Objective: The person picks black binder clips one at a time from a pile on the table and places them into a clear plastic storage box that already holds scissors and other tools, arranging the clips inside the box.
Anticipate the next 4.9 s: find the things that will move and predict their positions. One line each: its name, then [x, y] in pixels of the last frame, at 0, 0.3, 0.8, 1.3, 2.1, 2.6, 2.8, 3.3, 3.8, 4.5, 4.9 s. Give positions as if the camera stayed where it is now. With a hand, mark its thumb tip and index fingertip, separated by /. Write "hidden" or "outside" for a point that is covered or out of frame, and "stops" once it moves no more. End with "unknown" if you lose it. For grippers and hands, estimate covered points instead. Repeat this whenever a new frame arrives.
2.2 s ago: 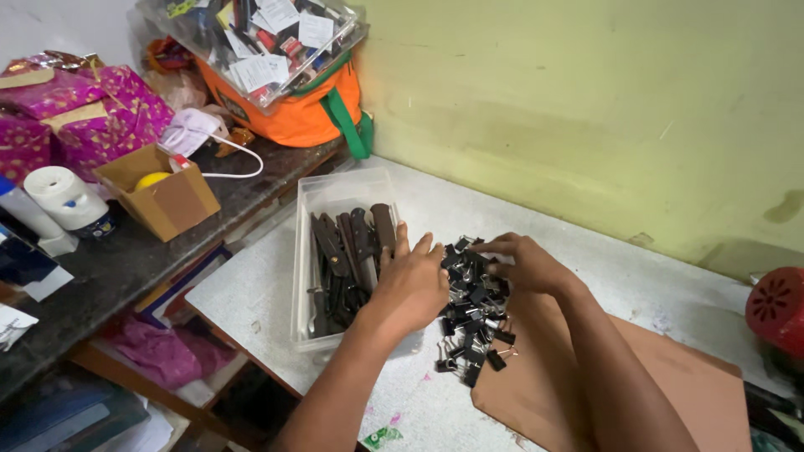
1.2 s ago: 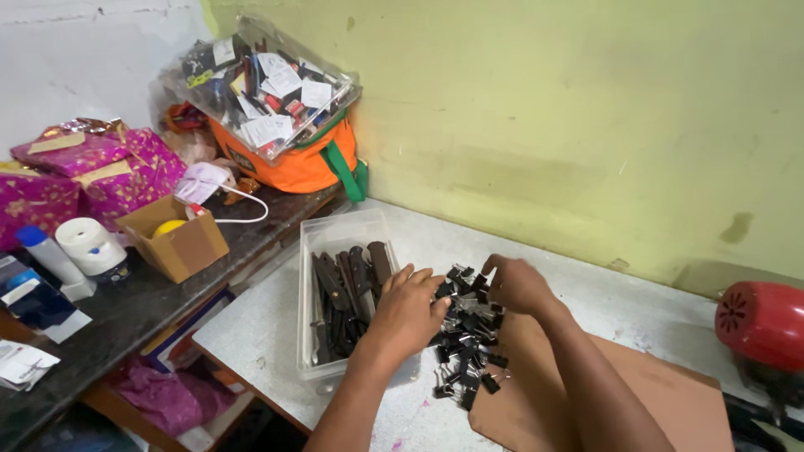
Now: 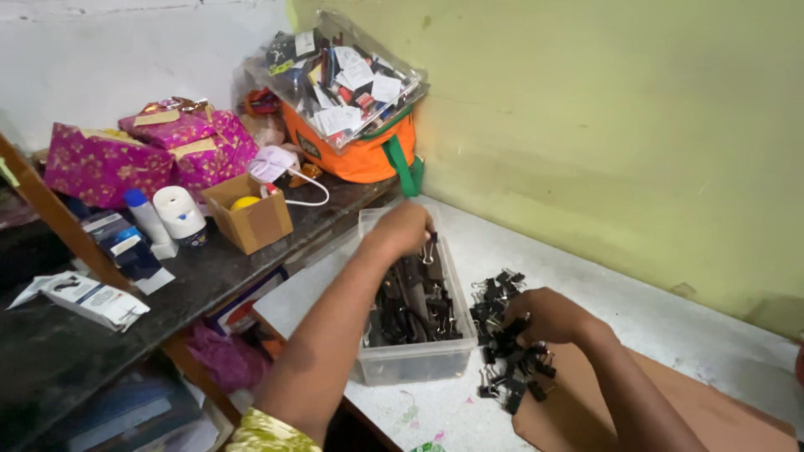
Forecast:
black binder clip: [518, 325] [524, 323] [508, 272] [430, 233] hidden hidden hidden hidden hidden hidden hidden
black binder clip: hidden hidden hidden hidden hidden hidden hidden [511, 317] [490, 266] hidden hidden
left hand: [427, 236]/[428, 230] [420, 239]/[415, 228] [429, 231]/[415, 229] [437, 239]/[434, 226] [423, 270]/[414, 253] [430, 252]/[425, 243] [434, 252]/[431, 245] [442, 251]/[438, 247] [492, 287]/[500, 260] [424, 261]/[413, 254] [432, 280]/[414, 274]
right hand: [523, 343]/[504, 324] [523, 344]/[514, 324] [503, 281]/[517, 262] [496, 270]/[499, 262] [507, 314]/[494, 305] [544, 322]/[531, 320] [542, 340]/[535, 348] [524, 328]/[510, 312] [502, 277]/[502, 269] [480, 296]/[482, 295] [501, 284]/[502, 285]

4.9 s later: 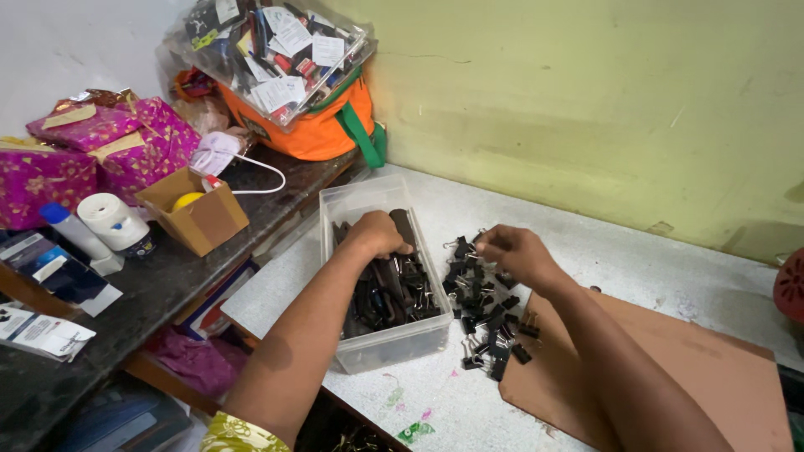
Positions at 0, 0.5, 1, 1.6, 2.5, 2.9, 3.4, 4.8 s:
black binder clip: hidden [465, 246] [465, 244] [452, 217] hidden hidden hidden hidden
black binder clip: hidden hidden hidden hidden hidden hidden [502, 265] [483, 216]
left hand: [408, 252]/[389, 247] [414, 223]/[402, 225] [441, 230]/[438, 212] [450, 225]/[445, 213] [399, 221]/[389, 211] [392, 228]/[386, 226] [467, 238]/[464, 230] [470, 231]/[465, 229]
right hand: [477, 246]/[479, 246] [486, 255]/[473, 235] [477, 248]/[465, 220] [460, 229]/[460, 226] [485, 240]/[487, 237] [531, 231]/[527, 227] [507, 271]/[500, 261] [496, 217]/[483, 216]

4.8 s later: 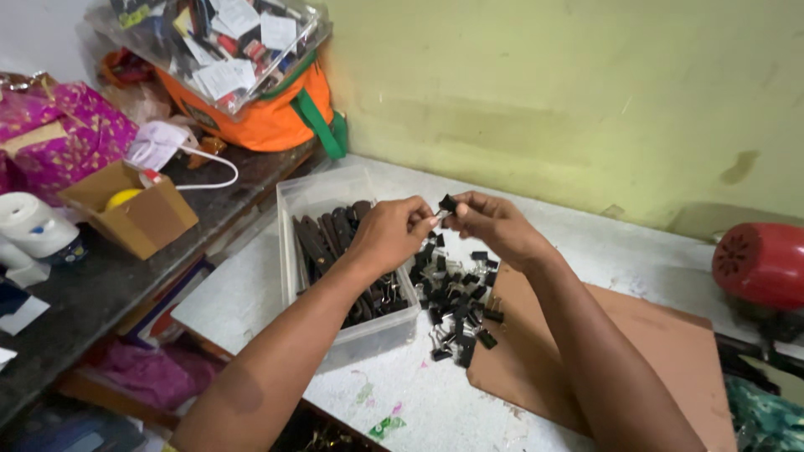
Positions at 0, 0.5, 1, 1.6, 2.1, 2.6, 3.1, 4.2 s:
pile of black binder clips: [457, 296] [457, 296] [457, 296] [457, 296] [457, 296] [456, 290] [446, 267] [426, 252]
black binder clip: [446, 205] [338, 167] hidden hidden hidden hidden hidden hidden
left hand: [434, 221]/[428, 219] [348, 179]/[338, 151] [352, 194]/[350, 187] [365, 207]/[353, 202] [360, 210]/[354, 206] [398, 206]/[402, 189] [413, 224]/[411, 211] [380, 217]/[388, 207]
right hand: [459, 205]/[446, 205] [433, 219]/[426, 212] [453, 234]/[457, 231] [449, 239]/[453, 237] [458, 226]/[464, 223] [472, 391]/[475, 292] [438, 330]/[431, 277] [451, 238]/[440, 230]

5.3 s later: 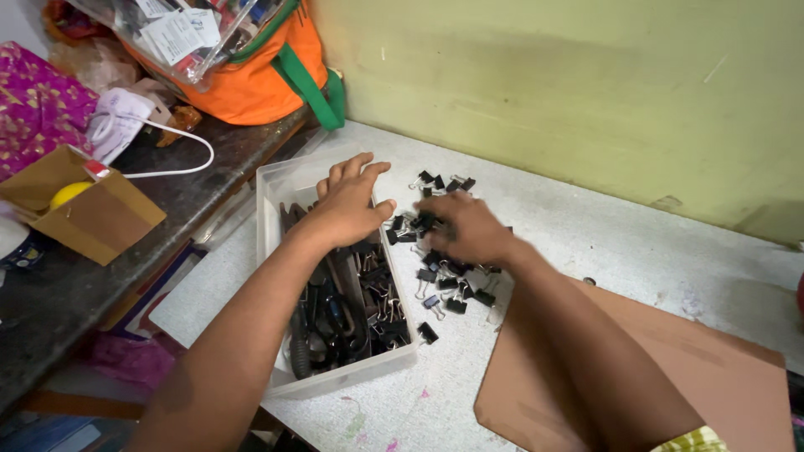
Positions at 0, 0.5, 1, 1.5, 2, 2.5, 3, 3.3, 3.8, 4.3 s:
black binder clip: hidden [424, 223] [428, 198] [366, 146] hidden hidden hidden hidden hidden hidden
black binder clip: hidden hidden hidden hidden hidden hidden hidden hidden [464, 215] [459, 190]
left hand: [392, 208]/[385, 166] [407, 214]/[408, 189] [427, 213]/[419, 197] [355, 151]/[357, 146] [353, 194]/[356, 189] [361, 190]/[368, 184] [401, 201]/[407, 198] [403, 206]/[409, 202] [413, 220]/[417, 211] [429, 224]/[429, 200]
right hand: [430, 243]/[419, 209] [437, 223]/[431, 217] [430, 215]/[429, 201] [422, 196]/[423, 183] [489, 197]/[492, 192] [510, 203]/[516, 202] [508, 239]/[504, 225] [489, 238]/[487, 216] [473, 224]/[475, 212] [468, 193]/[464, 188]

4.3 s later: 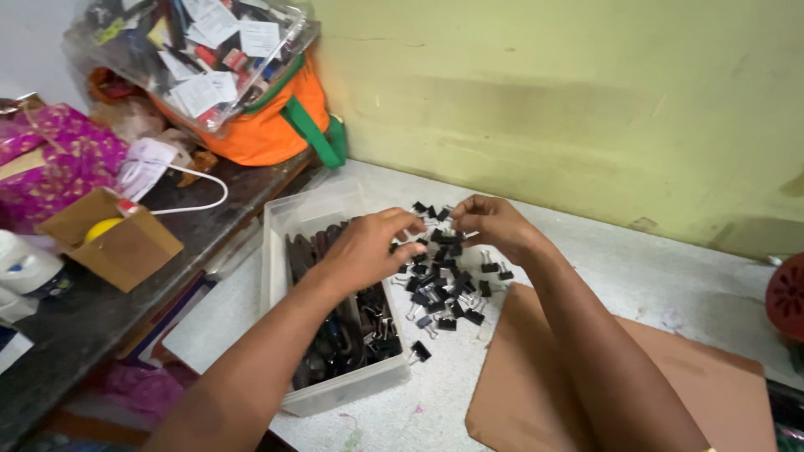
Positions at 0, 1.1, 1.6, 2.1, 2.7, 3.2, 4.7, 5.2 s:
black binder clip: hidden hidden hidden hidden hidden [467, 278] [426, 238] [434, 215]
left hand: [422, 251]/[422, 229] [334, 205]/[341, 182] [350, 229]/[341, 222] [345, 223]/[344, 219] [377, 212]/[372, 212] [387, 218]/[383, 218] [418, 242]/[428, 227] [431, 218]/[430, 210]
right hand: [460, 223]/[457, 218] [429, 238]/[434, 237] [450, 248]/[453, 244] [482, 246]/[485, 239] [487, 288]/[478, 277] [477, 304]/[457, 272] [446, 247]/[435, 229] [441, 219]/[440, 210]

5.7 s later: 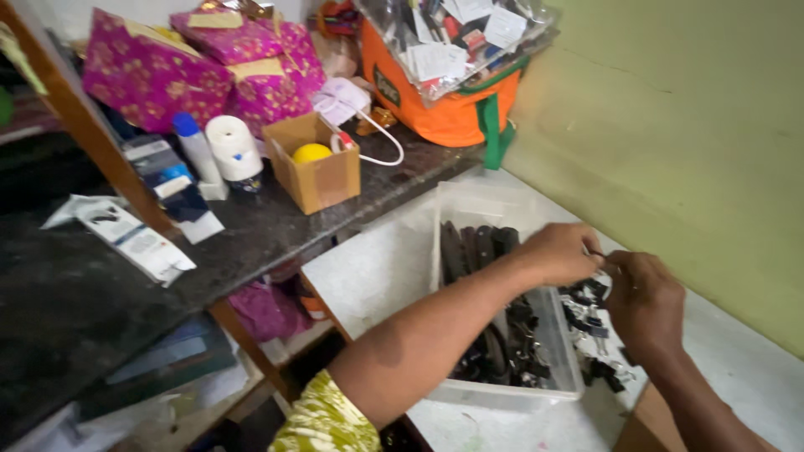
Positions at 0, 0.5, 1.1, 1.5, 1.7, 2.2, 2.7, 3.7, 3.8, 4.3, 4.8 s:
pile of black binder clips: [590, 326] [590, 326] [590, 326] [590, 326] [590, 326] [590, 326] [590, 326] [565, 331] [569, 334] [569, 325] [581, 346]
black binder clip: [593, 255] [583, 236] [581, 275] [568, 277] [570, 282] [559, 281] [551, 281] [547, 269] [548, 273] [555, 253] [550, 273]
black binder clip: hidden hidden hidden [587, 293] [588, 295] [574, 296] [563, 297] hidden hidden hidden hidden
left hand: [601, 263]/[594, 254] [586, 243]/[581, 234] [574, 279]/[575, 268] [558, 283]/[569, 276] [565, 288]/[570, 281] [563, 271]/[563, 265] [558, 293]/[555, 275] [552, 257]/[559, 246] [555, 259]/[559, 248] [560, 262]/[566, 251] [557, 278]/[556, 269]
right hand: [612, 264]/[612, 259] [594, 256]/[596, 253] [583, 294]/[587, 283] [575, 302]/[581, 291] [574, 306]/[581, 295] [585, 304]/[575, 307] [596, 304]/[581, 294] [506, 284]/[510, 279] [519, 294]/[526, 294] [555, 240]/[558, 234] [545, 292]/[544, 277]

